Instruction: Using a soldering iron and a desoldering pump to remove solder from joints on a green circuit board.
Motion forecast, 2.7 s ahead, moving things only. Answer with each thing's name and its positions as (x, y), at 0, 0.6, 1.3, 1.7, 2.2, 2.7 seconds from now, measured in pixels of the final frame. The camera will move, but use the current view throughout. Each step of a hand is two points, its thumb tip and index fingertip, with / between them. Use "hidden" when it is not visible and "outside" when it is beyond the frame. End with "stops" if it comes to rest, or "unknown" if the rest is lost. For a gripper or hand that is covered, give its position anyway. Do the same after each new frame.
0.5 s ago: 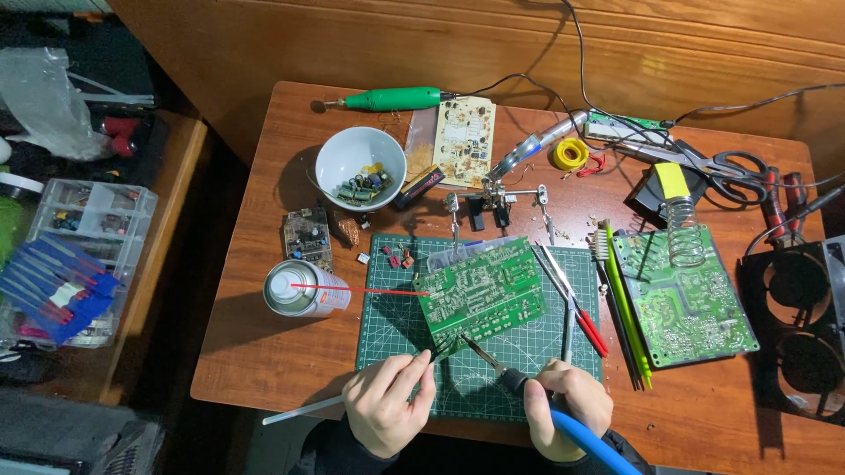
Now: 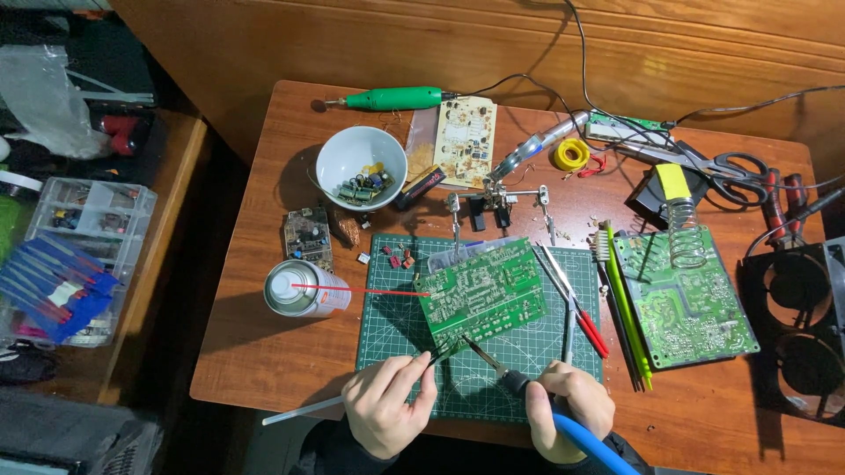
black tweezers: (433, 358) (422, 356) (426, 362) (425, 367) (421, 380) (421, 380)
left hand: (430, 364)/(428, 358) (419, 363)/(416, 357) (441, 353)/(424, 369) (450, 357)/(428, 368) (448, 357)/(418, 379) (447, 357)/(420, 377)
right hand: (532, 378)/(540, 398) (533, 378)/(540, 403) (547, 388)/(545, 404) (546, 388)/(547, 405) (543, 393)/(547, 409) (539, 391)/(543, 409)

